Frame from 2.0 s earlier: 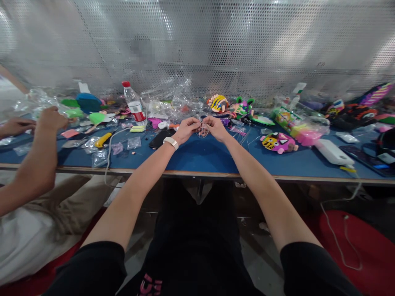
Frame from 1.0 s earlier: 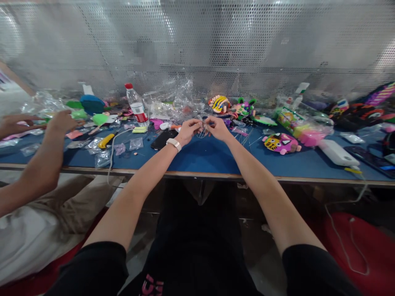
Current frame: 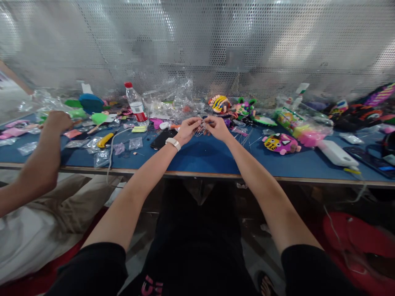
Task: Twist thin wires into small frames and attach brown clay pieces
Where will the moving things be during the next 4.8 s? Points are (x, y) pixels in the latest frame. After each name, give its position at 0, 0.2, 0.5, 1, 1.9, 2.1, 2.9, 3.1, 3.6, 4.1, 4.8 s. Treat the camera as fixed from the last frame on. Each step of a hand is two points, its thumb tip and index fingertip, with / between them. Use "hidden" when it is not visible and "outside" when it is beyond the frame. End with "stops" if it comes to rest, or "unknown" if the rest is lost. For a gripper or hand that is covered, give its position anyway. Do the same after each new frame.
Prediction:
left hand: (205, 120)/(201, 120) (205, 121)/(202, 121) (206, 121)/(203, 121) (204, 122)/(203, 123) (206, 124)/(200, 119) (204, 125)/(199, 121) (204, 126)/(201, 129) stops
right hand: (199, 125)/(202, 124) (199, 125)/(203, 124) (201, 124)/(204, 125) (204, 115)/(205, 125) (200, 123)/(204, 126) (199, 124)/(203, 127) (203, 128)/(205, 126) stops

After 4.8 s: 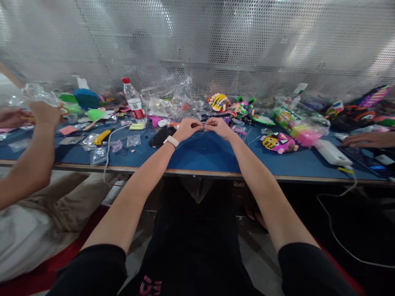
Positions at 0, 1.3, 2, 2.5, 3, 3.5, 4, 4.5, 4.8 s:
left hand: (203, 127)/(202, 128) (206, 127)/(201, 125) (205, 128)/(200, 127) (203, 128)/(199, 128) (203, 126)/(198, 127) (201, 119)/(198, 120) (206, 126)/(202, 126) (204, 126)/(202, 124) (201, 124)/(203, 121)
right hand: (201, 128)/(206, 126) (201, 131)/(205, 128) (198, 135)/(205, 128) (199, 135)/(204, 128) (199, 133)/(203, 128) (200, 123)/(211, 120) (201, 123)/(209, 122) stops

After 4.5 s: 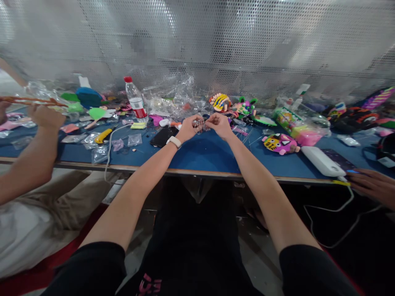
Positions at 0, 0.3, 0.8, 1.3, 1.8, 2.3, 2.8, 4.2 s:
small thin wire frame: (199, 124) (199, 124) (202, 125) (208, 123) (203, 125) stops
right hand: (202, 123)/(210, 121) (203, 123)/(209, 121) (205, 123)/(207, 121) (208, 110)/(207, 119) (202, 120)/(205, 120) (201, 124)/(203, 121) (203, 120)/(204, 124) (204, 121)/(204, 126)

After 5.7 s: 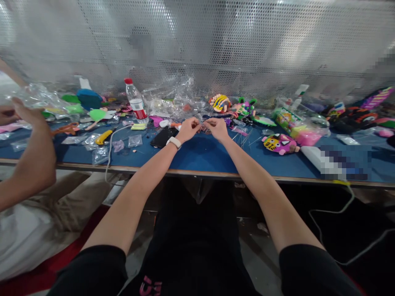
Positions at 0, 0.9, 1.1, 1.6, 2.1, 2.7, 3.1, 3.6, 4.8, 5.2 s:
small thin wire frame: (203, 127) (203, 127) (203, 127) (204, 126) (204, 126) (204, 126) (204, 125) (203, 124) (210, 128) (211, 139)
left hand: (205, 123)/(198, 127) (206, 123)/(199, 129) (205, 122)/(199, 129) (206, 122)/(202, 125) (205, 123)/(202, 126) (206, 121)/(200, 127) (205, 119)/(201, 124) (205, 118)/(200, 123) (200, 119)/(197, 122) (197, 131)/(202, 126)
right hand: (201, 121)/(202, 124) (203, 121)/(206, 126) (202, 120)/(206, 125) (205, 120)/(206, 124) (206, 122)/(206, 125) (202, 122)/(204, 125) (204, 118)/(204, 121) (202, 117)/(206, 120) (208, 122)/(211, 118) (206, 127)/(207, 129)

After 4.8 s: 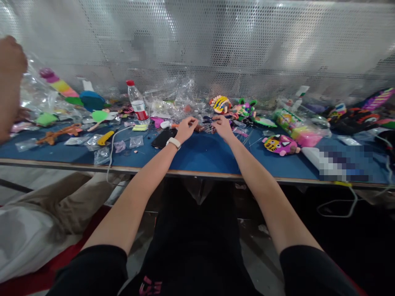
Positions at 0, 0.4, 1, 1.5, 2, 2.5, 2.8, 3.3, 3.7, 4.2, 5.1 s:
small thin wire frame: (211, 129) (212, 140) stops
brown clay piece: (199, 129) (204, 129) (201, 132) (207, 128) (206, 126) (208, 123) (203, 128) stops
left hand: (201, 120)/(198, 123) (197, 132)/(203, 127) (198, 134)/(200, 131) (205, 133)/(207, 128) (198, 126)/(199, 128) (199, 125)/(198, 129) (200, 128)/(198, 131) (202, 131)/(199, 133) (203, 128)/(201, 132) (203, 129)/(201, 133) (203, 124)/(197, 130)
right hand: (208, 124)/(212, 119) (206, 128)/(208, 130) (211, 124)/(211, 127) (201, 129)/(202, 127) (204, 128)/(208, 123) (205, 126)/(209, 121) (201, 126)/(205, 129) (200, 127)/(204, 131) (203, 128)/(207, 131) stops

